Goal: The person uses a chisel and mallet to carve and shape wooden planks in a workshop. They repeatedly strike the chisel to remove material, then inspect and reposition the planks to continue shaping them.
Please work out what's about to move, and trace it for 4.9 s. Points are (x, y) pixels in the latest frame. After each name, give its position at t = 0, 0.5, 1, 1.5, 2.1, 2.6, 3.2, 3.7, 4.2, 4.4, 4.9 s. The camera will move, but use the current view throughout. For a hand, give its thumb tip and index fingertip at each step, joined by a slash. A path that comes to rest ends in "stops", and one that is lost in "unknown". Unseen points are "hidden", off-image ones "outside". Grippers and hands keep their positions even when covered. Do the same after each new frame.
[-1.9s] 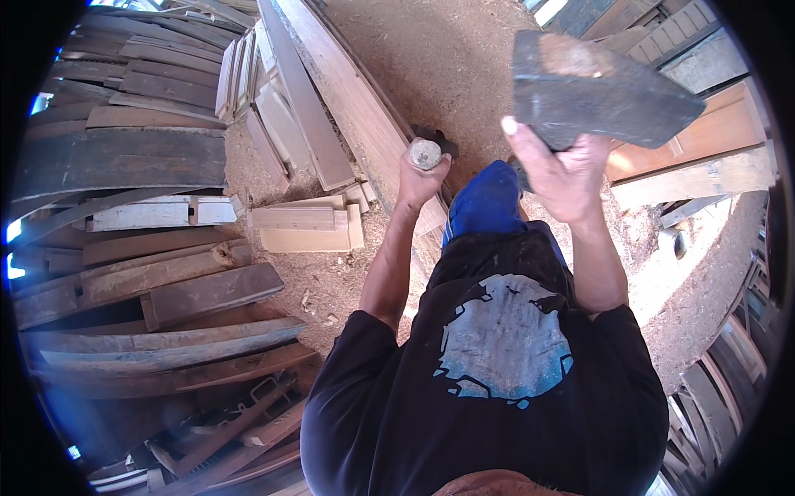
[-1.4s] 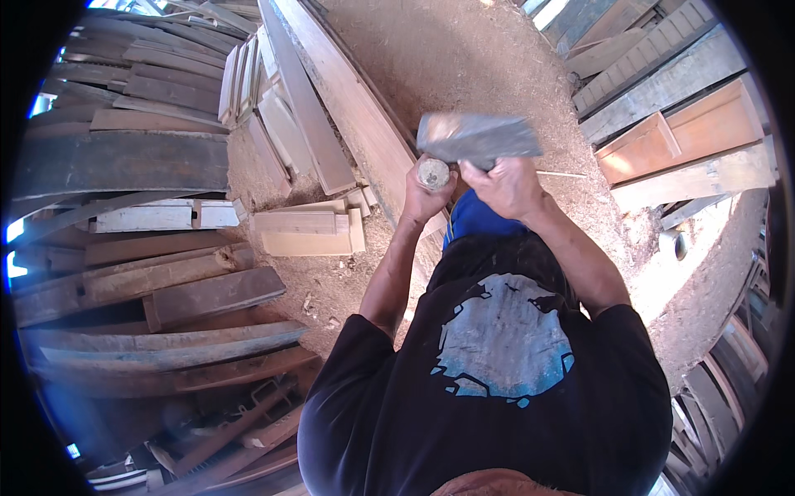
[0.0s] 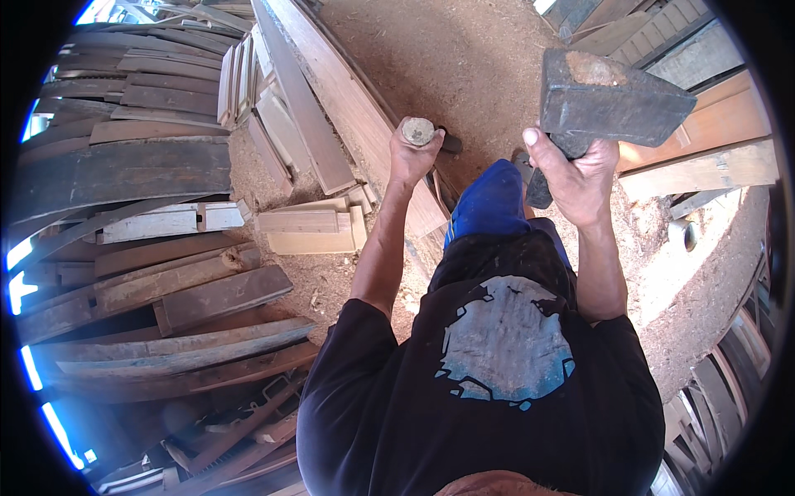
wooden-handled chisel: (416, 133) (437, 156) (428, 163) (402, 140) (415, 147) (442, 166) (403, 147) (412, 151) (440, 176) (439, 173) (410, 154)
dark hatchet-shaped mallet: (596, 109) (457, 139) (453, 136) (522, 109) (569, 106) (461, 144) (483, 126) (565, 110) (459, 158) (529, 120) (494, 155)
left hand: (442, 132)/(429, 131) (459, 150)/(454, 136) (450, 157)/(442, 146) (428, 136)/(419, 139) (440, 147)/(428, 145) (462, 165)/(453, 152) (430, 145)/(421, 143) (439, 152)/(429, 151) (461, 170)/(453, 157) (458, 174)/(449, 165) (435, 156)/(426, 152)
right hand: (531, 133)/(534, 117) (474, 151)/(481, 140) (470, 166)/(477, 152) (495, 146)/(501, 139) (519, 137)/(526, 133) (475, 164)/(480, 154) (474, 163)/(481, 144) (515, 143)/(516, 130) (472, 175)/(482, 170) (480, 149)/(484, 138) (464, 188)/(469, 171)

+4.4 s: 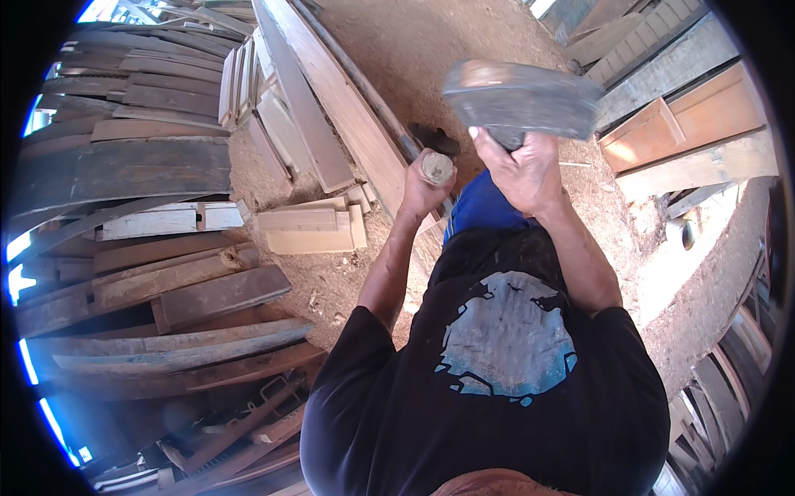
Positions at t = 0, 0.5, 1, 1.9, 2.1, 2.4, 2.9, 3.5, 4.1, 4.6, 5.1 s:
wooden-handled chisel: (436, 169) (407, 151) (408, 151) (425, 172) (426, 182) (419, 191) (409, 161) (435, 191) (407, 173) (417, 153) (437, 160)
dark hatchet-shaped mallet: (522, 109) (489, 145) (517, 170) (513, 139) (449, 153) (439, 166) (493, 132) (455, 160) (465, 148) (546, 111) (493, 125)
left hand: (455, 170)/(446, 162) (432, 152)/(423, 149) (432, 151)/(422, 152) (450, 170)/(441, 161) (447, 178)/(436, 171) (444, 185)/(436, 174) (432, 160)/(423, 157) (458, 187)/(447, 184) (431, 168)/(421, 164) (443, 152)/(430, 152) (458, 164)/(448, 154)
right hand: (475, 138)/(479, 128) (461, 178)/(465, 161) (480, 187)/(486, 188) (467, 162)/(472, 144) (469, 176)/(478, 169) (446, 178)/(449, 165) (472, 174)/(470, 149) (470, 182)/(476, 172) (464, 189)/(463, 170) (504, 149)/(506, 140) (478, 156)/(481, 143)

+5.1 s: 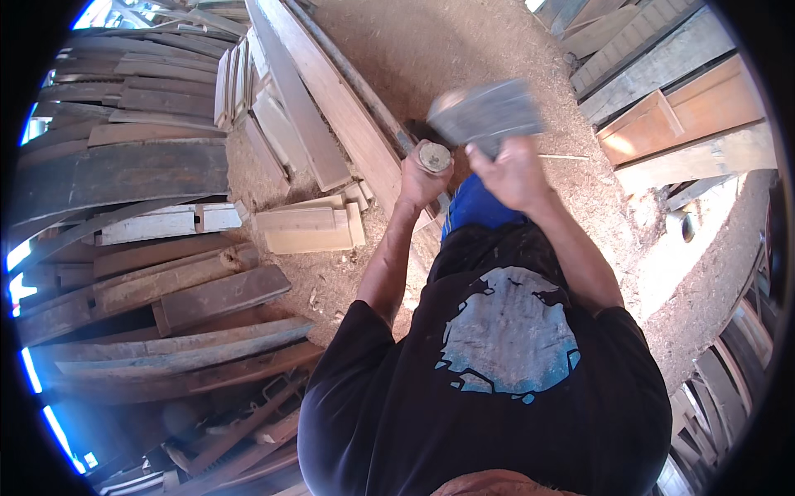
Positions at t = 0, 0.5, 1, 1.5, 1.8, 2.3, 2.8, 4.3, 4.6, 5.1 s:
wooden-handled chisel: (432, 157) (399, 163) (424, 180) (405, 180) (424, 197) (413, 204) (380, 150) (384, 151) (392, 153) (389, 160)
dark hatchet-shaped mallet: (486, 122) (491, 108) (480, 123) (470, 127) (437, 177) (430, 175) (515, 113) (459, 108) (456, 108) (444, 139)
left hand: (453, 162)/(442, 152) (424, 164)/(414, 163) (445, 181)/(435, 173) (430, 182)/(419, 178) (446, 190)/(442, 176) (433, 196)/(424, 185) (408, 147)/(392, 146) (409, 150)/(396, 146) (415, 155)/(402, 148) (416, 154)/(398, 149)
right hand: (471, 153)/(475, 139) (474, 149)/(478, 131) (465, 158)/(468, 145) (463, 166)/(472, 155) (458, 190)/(469, 180) (451, 202)/(452, 183) (478, 156)/(480, 145) (446, 146)/(456, 130) (444, 146)/(454, 132) (440, 178)/(442, 162)

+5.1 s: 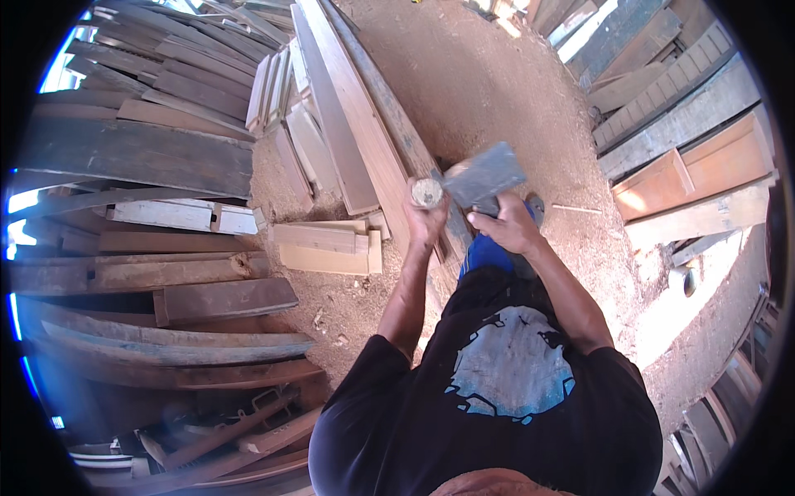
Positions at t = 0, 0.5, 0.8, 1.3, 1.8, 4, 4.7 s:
wooden-handled chisel: (426, 193) (528, 203) (568, 212) (591, 245) hidden outside outside
dark hatchet-shaped mallet: (483, 181) (553, 174) (592, 168) (584, 207) (604, 191) outside outside
long light wooden plank: (368, 124) (368, 124) (368, 124) (359, 99) (349, 87) (321, 44) (323, 60)
left hand: (452, 191)/(436, 184) (538, 252)/(547, 225) (433, 211)/(396, 190) (425, 227)/(392, 205) (423, 209)/(395, 210) (363, 84)/(345, 96) (350, 94)/(378, 110)
right hand: (475, 217)/(478, 203) (531, 202)/(529, 197) (570, 187)/(564, 168) (584, 229)/(586, 226) (603, 213)/(606, 209) outside outside

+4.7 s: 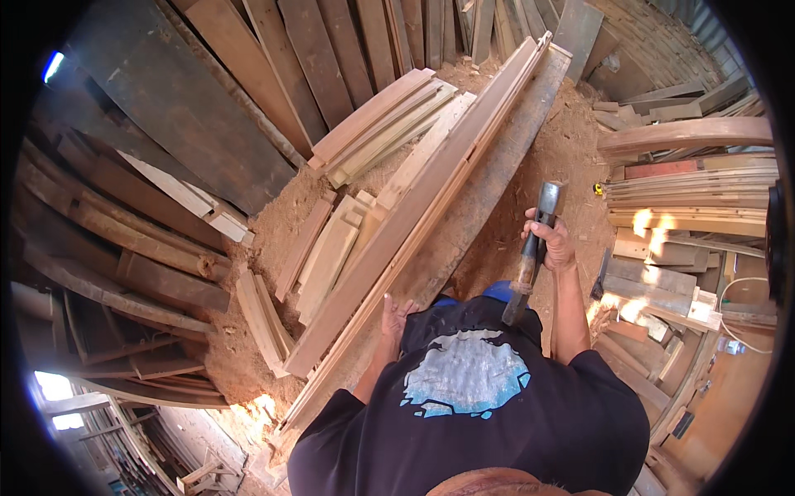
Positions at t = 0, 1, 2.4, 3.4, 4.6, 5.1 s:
wooden-handled chisel: (528, 258) (514, 157) (523, 237) (523, 248) (581, 248) (572, 185)
dark hatchet-shaped mallet: (543, 221) (525, 137) (535, 215) (527, 199) (621, 183) (602, 169)
long light wooden plank: (412, 242) (460, 201) (413, 330) outside (552, 120) (580, 142)
left hand: (385, 297)/(397, 305) (396, 293)/(398, 291) (332, 437)/(278, 389) (319, 470)/(258, 470) (450, 311)/(430, 284) (479, 306)/(460, 303)
right hand: (533, 228)/(531, 216) (515, 130)/(514, 131) (526, 209)/(527, 208) (518, 204)/(513, 205) (617, 188)/(595, 156) (597, 156)/(586, 151)

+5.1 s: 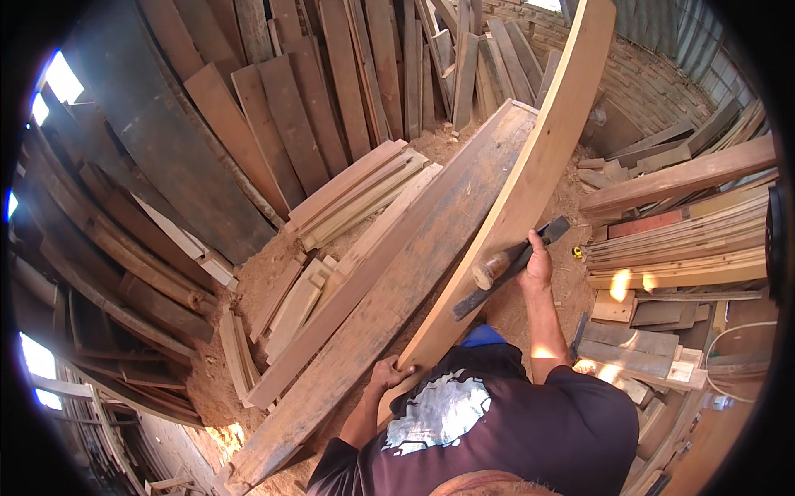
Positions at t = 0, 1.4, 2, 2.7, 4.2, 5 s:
wooden-handled chisel: (503, 262) (451, 278) (443, 292) (501, 273) (555, 233) (527, 187)
dark hatchet-shaped mallet: (538, 243) (465, 268) (462, 281) (519, 271) (574, 244) (550, 190)
long light wooden plank: (515, 217) (390, 329) (406, 295) (449, 228) (484, 170) (507, 146)
left hand: (415, 371)/(401, 367) (363, 347)/(355, 350) (352, 367)/(331, 348) (418, 300)/(408, 262) (493, 185)/(484, 172) (515, 176)/(528, 160)
right hand: (531, 231)/(522, 226) (470, 250)/(462, 254) (452, 270)/(456, 272) (515, 260)/(515, 261) (574, 234)/(573, 237) (550, 181)/(545, 182)

